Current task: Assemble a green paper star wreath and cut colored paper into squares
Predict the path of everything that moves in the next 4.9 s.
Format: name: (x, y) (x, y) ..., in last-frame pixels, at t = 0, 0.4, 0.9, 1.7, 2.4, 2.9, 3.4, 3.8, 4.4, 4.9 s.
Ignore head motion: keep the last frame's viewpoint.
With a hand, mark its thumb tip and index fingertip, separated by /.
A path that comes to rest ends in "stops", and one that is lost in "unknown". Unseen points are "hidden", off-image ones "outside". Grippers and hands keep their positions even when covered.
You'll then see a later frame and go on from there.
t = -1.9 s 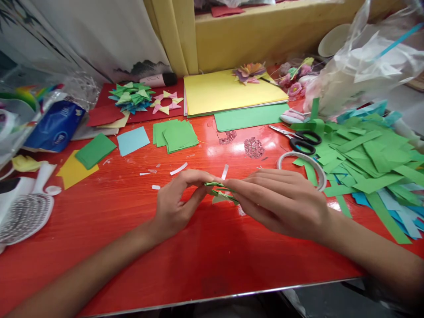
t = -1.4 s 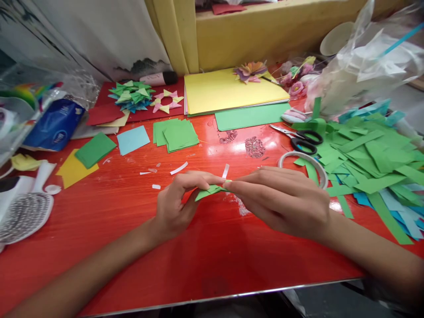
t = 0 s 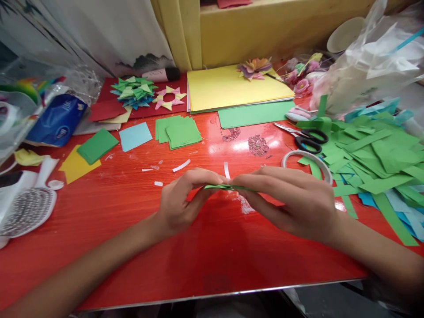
green paper star wreath: (225, 188) (232, 196) (229, 200) (220, 197) (219, 199) (217, 193) (227, 197) (227, 207) (226, 198) (223, 194)
left hand: (213, 190)/(222, 187) (225, 182)/(230, 179) (223, 180)/(226, 170) (217, 175)/(215, 178) (218, 177)/(221, 181) (212, 170)/(215, 176) (217, 173)/(217, 181) (222, 183)/(217, 193) (221, 178)/(223, 179) (217, 175)/(216, 184)
right hand: (247, 189)/(233, 187) (239, 183)/(232, 184) (232, 177)/(229, 184) (229, 182)/(228, 186) (229, 184)/(223, 161) (230, 178)/(226, 151) (236, 176)/(226, 152) (232, 185)/(221, 165) (231, 182)/(221, 160) (230, 179)/(230, 181)

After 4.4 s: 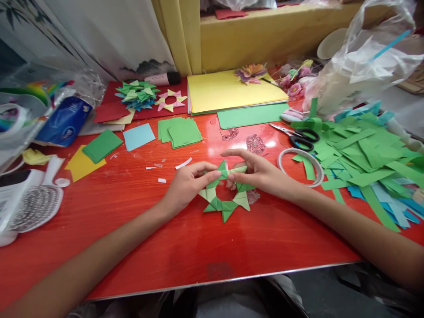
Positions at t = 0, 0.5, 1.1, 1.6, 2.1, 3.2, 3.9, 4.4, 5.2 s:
green paper star wreath: (226, 191) (224, 188) (220, 186) (217, 189) (216, 189) (214, 166) (221, 193) (229, 167) (232, 183)
left hand: (222, 173)/(223, 175) (218, 170)/(217, 179) (217, 168)/(215, 173) (215, 168)/(216, 177) (215, 169)/(216, 177) (202, 158)/(201, 163) (219, 172)/(215, 173) (212, 162)/(210, 156) (216, 169)/(219, 165)
right hand: (231, 176)/(221, 156) (229, 173)/(229, 176) (229, 174)/(230, 182) (225, 178)/(227, 186) (223, 178)/(225, 186) (233, 164)/(230, 165) (230, 177)/(223, 167) (241, 153)/(237, 149) (231, 167)/(230, 171)

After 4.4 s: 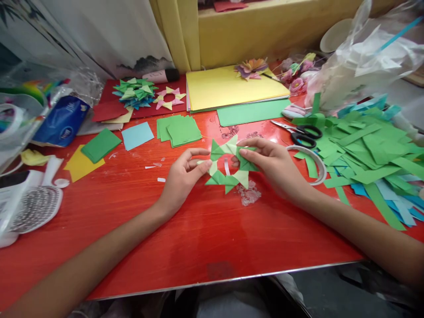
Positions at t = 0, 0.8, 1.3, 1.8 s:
green paper star wreath: (229, 165) (232, 182) (227, 186) (221, 170)
left hand: (211, 161)/(209, 155) (216, 168)/(218, 164) (215, 167)/(212, 156) (204, 155)/(202, 151)
right hand: (241, 151)/(238, 147) (231, 165)/(231, 169) (230, 165)/(230, 173) (247, 141)/(237, 146)

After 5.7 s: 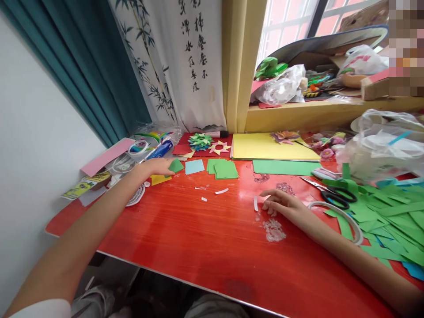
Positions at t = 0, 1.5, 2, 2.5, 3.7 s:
dark green paper squares: (176, 165) (175, 166) (175, 161) (169, 161) (186, 173)
light blue paper squares: (194, 167) (194, 167) (194, 167) (194, 168) (228, 211)
left hand: (175, 175)/(177, 162) (177, 172)/(173, 166) (174, 168)/(175, 163) (172, 165)/(174, 162) unknown
right hand: (265, 201)/(261, 198) (264, 202)/(261, 203) (218, 177)/(217, 179) (189, 171)/(192, 163) (227, 203)/(240, 204)

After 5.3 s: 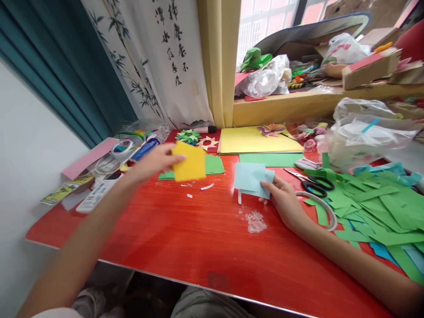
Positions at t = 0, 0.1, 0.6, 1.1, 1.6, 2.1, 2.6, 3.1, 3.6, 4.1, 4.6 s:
light blue paper squares: (252, 179) (253, 179) (251, 182) (244, 186) (238, 204) (234, 216) (235, 223) (239, 196) (239, 198) (238, 192) (240, 196)
bright yellow paper squares: (189, 163) (214, 191) (230, 205) (230, 207) (230, 207) (228, 199) (227, 222) (223, 196) (227, 197) (223, 190) (225, 196)
left hand: (186, 159)/(182, 159) (211, 182)/(207, 182) (220, 199)/(220, 195) (217, 186)/(216, 187) (225, 201)/(221, 200) (229, 215)/(226, 192) (227, 216)/(224, 203) (223, 199)/(224, 193) (225, 201)/(228, 189) (226, 196)/(226, 190) (233, 200)/(231, 191)
right hand: (262, 181)/(257, 179) (261, 182)/(257, 179) (259, 182)/(255, 178) (254, 186)/(253, 187) (245, 199)/(257, 207) (240, 215)/(255, 215) (239, 212)/(250, 213) (247, 200)/(243, 191) (247, 201)/(245, 191) (249, 197)/(245, 186) (251, 196)/(252, 179)

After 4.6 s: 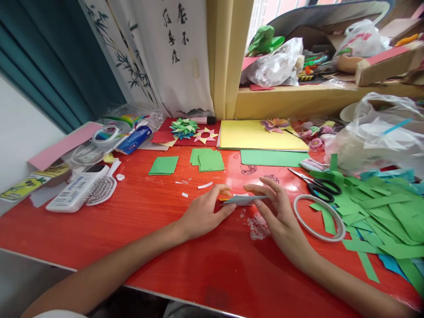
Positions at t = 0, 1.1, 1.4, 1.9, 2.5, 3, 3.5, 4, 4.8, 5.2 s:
light blue paper squares: (244, 201) (240, 197) (240, 202) (240, 205) (239, 206) (242, 196) (251, 178) (248, 182) (247, 190) (247, 189)
bright yellow paper squares: (227, 200) hidden hidden hidden hidden (243, 212) hidden hidden hidden hidden
pale yellow paper square: (170, 143) (170, 143) (170, 143) (168, 139) (167, 132) (197, 142) (243, 192) (247, 196) (248, 198) (247, 201)
left hand: (236, 205)/(232, 193) (171, 142)/(166, 134) (170, 141)/(165, 132) (163, 136)/(165, 133) (160, 135)/(162, 136) (190, 144)/(185, 148) (234, 189)/(228, 179) (237, 196)/(233, 173) (232, 195)/(235, 182) (233, 197)/(235, 194)
right hand: (258, 202)/(259, 182) (252, 194)/(252, 201) (251, 198)/(249, 204) (249, 201)/(243, 202) (251, 201)/(245, 204) (254, 192)/(253, 196) (263, 187)/(253, 186) (260, 196)/(259, 180) (265, 196)/(258, 180) (261, 197)/(257, 181)

